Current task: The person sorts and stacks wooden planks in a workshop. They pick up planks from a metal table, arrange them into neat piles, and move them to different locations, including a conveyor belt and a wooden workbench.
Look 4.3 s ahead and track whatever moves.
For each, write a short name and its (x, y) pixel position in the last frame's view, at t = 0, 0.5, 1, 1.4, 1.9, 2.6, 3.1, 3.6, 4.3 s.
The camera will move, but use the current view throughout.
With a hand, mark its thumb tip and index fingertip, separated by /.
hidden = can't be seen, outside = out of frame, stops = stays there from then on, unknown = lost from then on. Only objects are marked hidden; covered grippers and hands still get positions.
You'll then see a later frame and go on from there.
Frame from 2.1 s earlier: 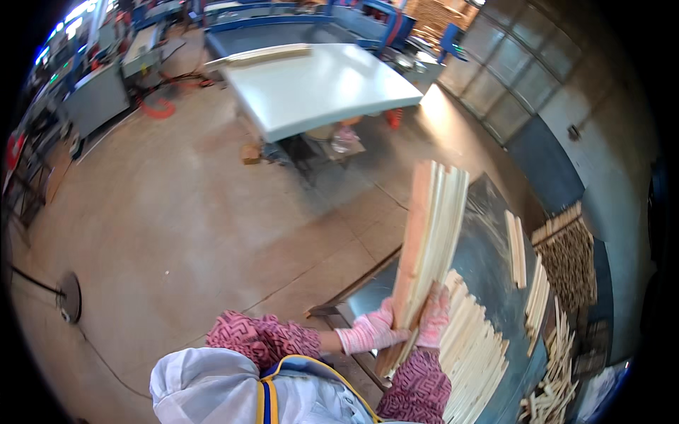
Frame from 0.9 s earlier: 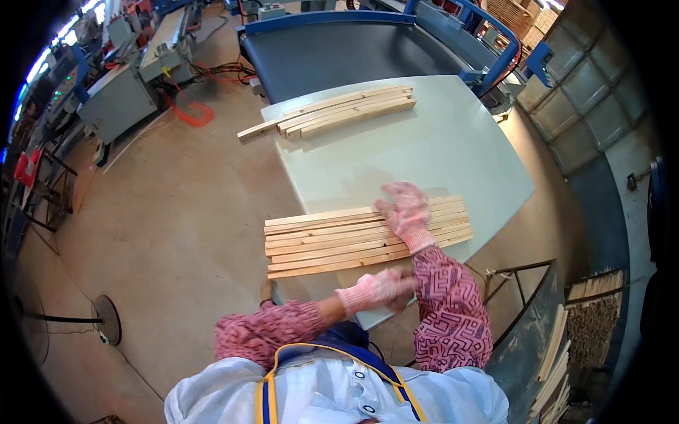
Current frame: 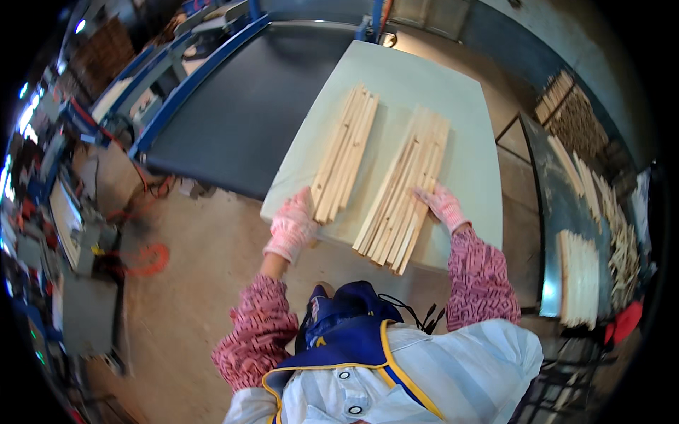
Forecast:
bundle of wooden strips: (405, 191) (390, 159) stops
small pile of wooden strips: (345, 154) (343, 151) (352, 137) stops
wide row of wooden strips: (576, 278) (576, 278) (576, 278) (576, 278) (576, 278) (576, 278) (593, 288) (586, 287) (580, 328)
left hand: (319, 224)/(304, 187) (296, 202)/(296, 189) (336, 334)/(340, 326) (496, 391)/(500, 380) (509, 348)/(505, 344) (543, 315)/(538, 308) (561, 304)/(554, 297) (556, 285)/(552, 276) (550, 322)/(543, 305)
right hand: (416, 196)/(422, 183) (393, 244)/(412, 229) outside (428, 417)/(423, 415) (454, 413)/(453, 415) (561, 346)/(565, 344) (577, 333)/(582, 331) (584, 312)/(586, 309) (568, 352)/(564, 348)

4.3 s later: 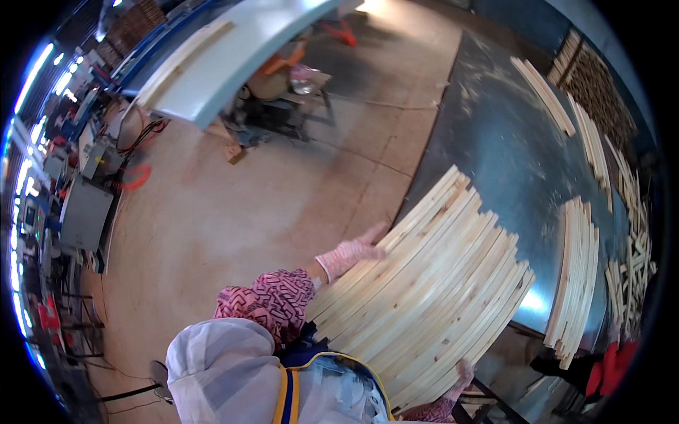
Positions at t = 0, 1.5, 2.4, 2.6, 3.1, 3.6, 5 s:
bundle of wooden strips: (189, 61) (189, 61) (189, 61) (189, 61) (189, 61) (189, 61) (521, 256)
small pile of wooden strips: (143, 68) (143, 68) (143, 68) (143, 68) (143, 68) (143, 68) (501, 252)
wide row of wooden strips: (424, 291) (283, 205) (345, 200) (387, 211) (410, 241) (412, 246) (401, 248)
left hand: (383, 258)/(381, 223) (277, 265)/(251, 259) (298, 252)/(286, 228) (332, 261)/(328, 231) (345, 241)/(336, 223) (439, 287)/(449, 265) (466, 265)/(474, 238)
right hand: (468, 351)/(469, 339) (347, 174)/(321, 160) (418, 220)/(412, 191) (450, 240)/(451, 215) (466, 252)/(474, 225) (453, 262)/(461, 237) (532, 256)/(536, 254)

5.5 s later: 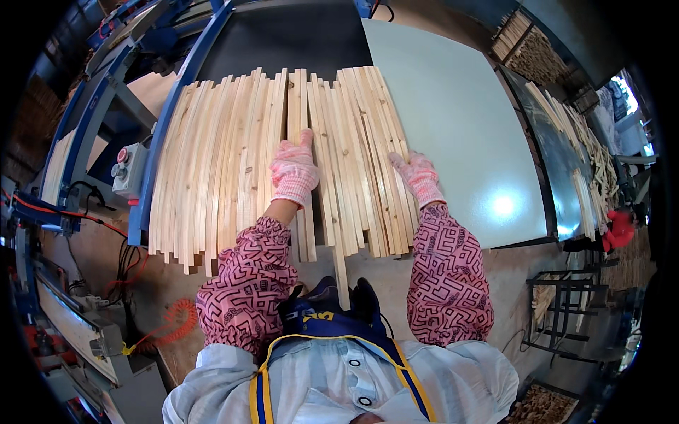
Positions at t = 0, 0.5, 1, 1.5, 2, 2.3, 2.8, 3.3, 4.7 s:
bundle of wooden strips: (378, 161) (378, 158) (374, 159) (375, 161) (378, 160) (375, 160) (375, 159) (361, 167) (374, 161)
small pile of wooden strips: (337, 164) (334, 163) (329, 164) (328, 166) (333, 166) (330, 166) (335, 164) (315, 167) (357, 163)
single thin wooden strip: hidden hidden hidden (287, 161) (291, 158) (288, 160) (294, 142) (221, 155) (465, 157)
red marking crayon: (133, 201) (133, 201) (133, 201) (133, 201) (133, 201) (133, 201) (133, 201) hidden (157, 197)
left hand: (309, 168)/(304, 133) (302, 168)/(301, 134) (301, 185)/(297, 150) (306, 262)/(306, 248) (315, 241)/(312, 216) (303, 247)/(302, 229) (277, 261)/(269, 211) (227, 236)/(212, 205) (150, 207)/(149, 194)
right hand: (390, 153)/(413, 152) (387, 154)/(409, 150) (384, 155)/(406, 148) (384, 153)/(408, 148) (387, 152)/(411, 146) (384, 150)/(409, 145) (386, 154)/(411, 149) (381, 163)/(400, 153) (386, 201)/(404, 176)

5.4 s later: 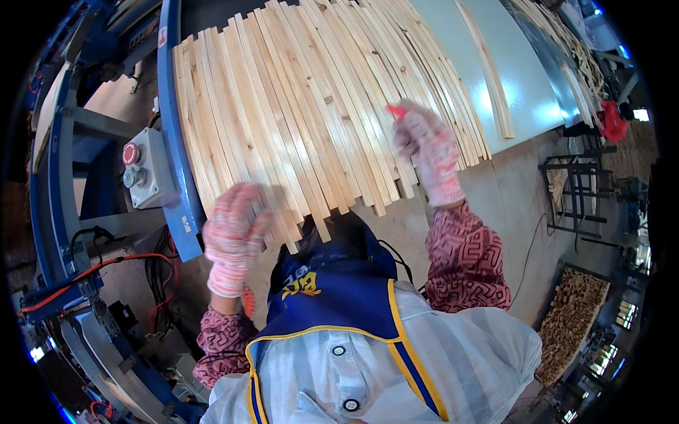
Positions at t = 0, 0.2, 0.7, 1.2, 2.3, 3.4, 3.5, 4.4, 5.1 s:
single thin wooden strip: (489, 69) (489, 69) (489, 69) (489, 69) (489, 69) (485, 59) (484, 60) (492, 99) (572, 165)
red marking crayon: (396, 111) (397, 101) (389, 96) (307, 99) (173, 260) (170, 207) (170, 207) (170, 207) hidden
left hand: (266, 215)/(254, 188) (244, 219)/(234, 196) (222, 266)/(218, 249) (202, 271)/(197, 258) (182, 261)/(168, 243) (134, 229)/(113, 229) (133, 221)/(109, 218) (317, 184)/(302, 159) (568, 204)/(561, 194)
right hand: (410, 113)/(401, 105) (401, 105)/(402, 100) (381, 102)/(393, 100) (315, 125)/(309, 103) (177, 264)/(175, 249) (486, 109)/(501, 102) (486, 110)/(500, 104) (498, 165)/(496, 155) (550, 214)/(556, 205)

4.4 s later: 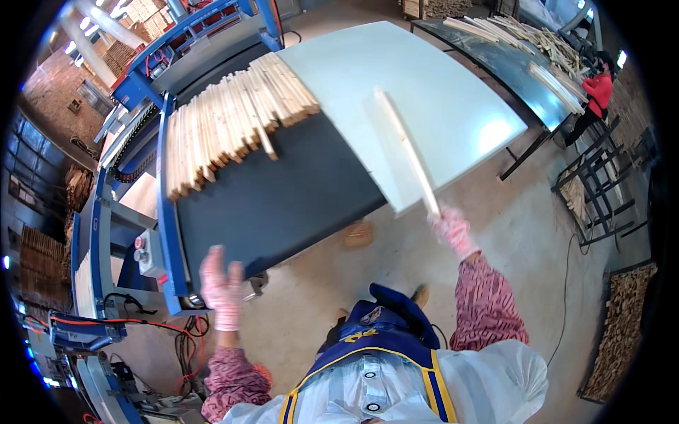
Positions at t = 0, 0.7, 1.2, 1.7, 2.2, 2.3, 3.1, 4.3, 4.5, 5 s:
single thin wooden strip: (408, 152) (564, 165) (576, 135) (559, 113) (559, 89) (561, 90) hidden hidden hidden hidden
few long wooden strips: hidden hidden (564, 88) (564, 88) (564, 88) (564, 88) (596, 118) (585, 163) stops
left hand: (239, 265)/(220, 248) (560, 217)/(550, 211) (570, 165)/(564, 167) (559, 127)/(554, 126) (563, 104)/(557, 101) (563, 97)/(558, 92) (591, 114)/(589, 114) (599, 147)/(597, 145) (597, 143)/(595, 141) (575, 119)/(571, 117)
right hand: (431, 217)/(433, 207) (541, 241)/(547, 227) (568, 175)/(569, 170) (587, 159)/(586, 158) (588, 142)/(587, 145) (590, 140)/(590, 144) (591, 120)/(589, 120) (581, 169)/(583, 179) (585, 181)/(585, 188) (593, 137)/(594, 138)

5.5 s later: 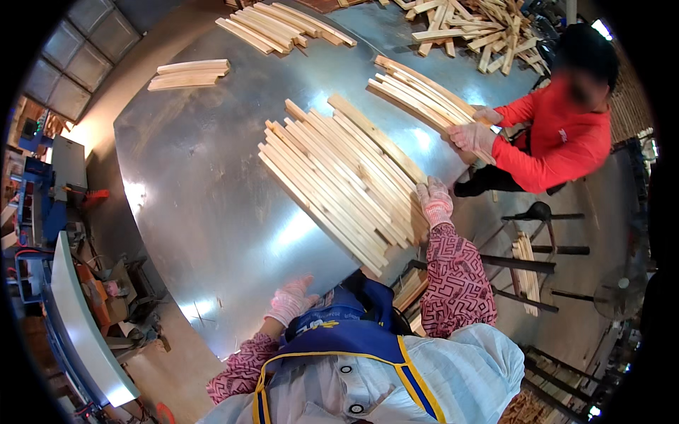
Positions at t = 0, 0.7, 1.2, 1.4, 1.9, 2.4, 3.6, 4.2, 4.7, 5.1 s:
uneven batch of wooden strips: (339, 189) (334, 190) (350, 182) (354, 186) (339, 212) (340, 204) (337, 197) (337, 197) (337, 197) (337, 204)
flat yellowish wooden plank: (380, 140) hidden hidden hidden hidden hidden (369, 177) (385, 216) (380, 229) (398, 192)
left hand: (318, 298)/(308, 277) (337, 239)/(307, 229) (333, 241)/(306, 225) (339, 238)/(311, 223) (302, 247)/(281, 234) (384, 252)/(372, 227) (356, 234)/(340, 223) (317, 201)/(333, 196) (326, 204)/(331, 201) (328, 194)/(323, 192)
right hand: (422, 188)/(431, 180) (406, 180)/(410, 167) (417, 143)/(420, 140) (420, 148)/(418, 148) (400, 197)/(398, 192) (402, 243)/(404, 238) (387, 197)/(398, 176) (444, 241)/(444, 224) (438, 264)/(438, 248) (436, 244)/(440, 244)

